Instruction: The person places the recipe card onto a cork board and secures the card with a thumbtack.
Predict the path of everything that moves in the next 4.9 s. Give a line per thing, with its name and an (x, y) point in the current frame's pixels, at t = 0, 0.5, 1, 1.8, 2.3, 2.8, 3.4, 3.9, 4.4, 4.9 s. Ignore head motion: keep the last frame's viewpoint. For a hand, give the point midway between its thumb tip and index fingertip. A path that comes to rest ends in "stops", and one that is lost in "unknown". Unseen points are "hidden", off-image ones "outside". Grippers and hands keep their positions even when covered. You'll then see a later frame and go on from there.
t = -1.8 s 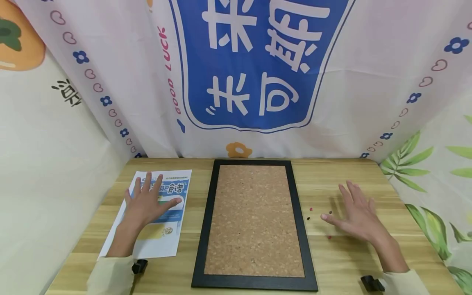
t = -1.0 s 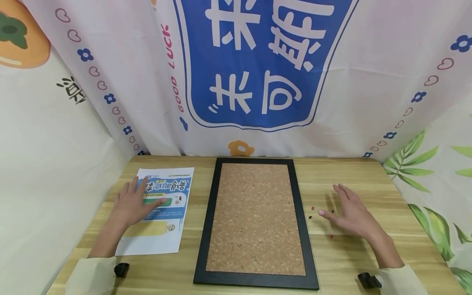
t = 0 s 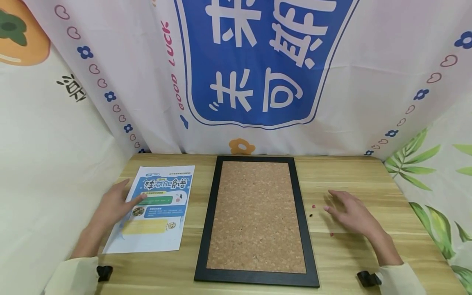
printed recipe sheet: (153, 206) (153, 206) (153, 206) (154, 207) (155, 207) (158, 210) (160, 203) (161, 196) (185, 198) (207, 199)
left hand: (131, 186) (124, 186) (119, 188) (126, 195) (127, 194) (129, 195) (129, 190) (129, 186) (152, 185) (173, 182)
right hand: (319, 198) (326, 203) (327, 207) (325, 209) (324, 211) (322, 211) (323, 209) (322, 209) (322, 207) (317, 205)

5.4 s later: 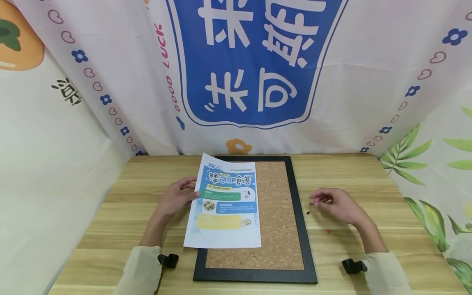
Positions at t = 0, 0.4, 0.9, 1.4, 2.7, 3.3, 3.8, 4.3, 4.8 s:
printed recipe sheet: (226, 201) (233, 202) (248, 207) (252, 209) (256, 212) stops
left hand: (194, 185) (201, 185) (213, 189) (219, 192) stops
right hand: (305, 201) (301, 199) (294, 198) (286, 197) (261, 196) (257, 197) (250, 193) (246, 190) (244, 187)

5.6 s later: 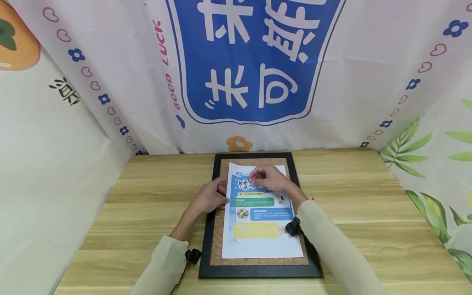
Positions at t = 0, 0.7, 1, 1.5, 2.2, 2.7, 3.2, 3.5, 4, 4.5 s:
right hand: (243, 180) (239, 175) (237, 173) (234, 169) (233, 168) stops

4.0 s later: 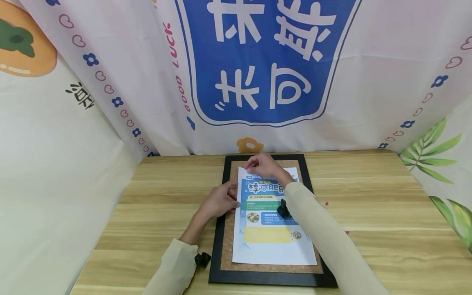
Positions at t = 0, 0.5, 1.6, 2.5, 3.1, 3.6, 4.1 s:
right hand: (240, 169) (241, 169) (240, 168) (240, 167) (240, 167) (245, 166) (271, 169)

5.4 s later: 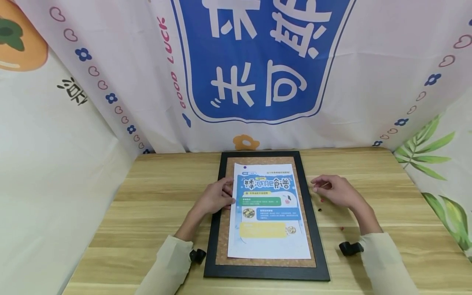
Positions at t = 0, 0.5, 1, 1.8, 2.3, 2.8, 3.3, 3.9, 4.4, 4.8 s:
pinkish-red thumbtack: (322, 200) (322, 200) (321, 201) (321, 201) (320, 199) (319, 198) (316, 196) (308, 186) (302, 179) (298, 175)
right hand: (305, 186) (310, 194) (312, 199) (314, 202) (311, 201) (312, 200) (310, 197) (302, 188) (297, 181) (293, 175)

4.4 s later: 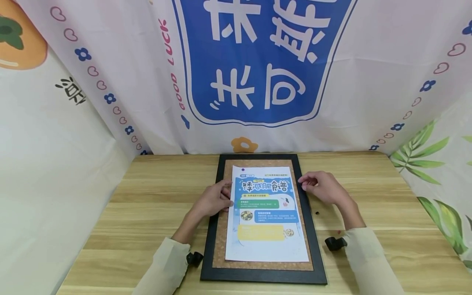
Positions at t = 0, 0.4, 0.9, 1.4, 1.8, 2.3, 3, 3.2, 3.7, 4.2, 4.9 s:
pinkish-red thumbtack: (300, 182) (296, 177) (295, 173) (289, 171) (288, 171) (285, 171) (283, 170) (282, 169) stops
right hand: (295, 184) (291, 177) (288, 173) (283, 172) (281, 172) (278, 170) (276, 169) (274, 169) stops

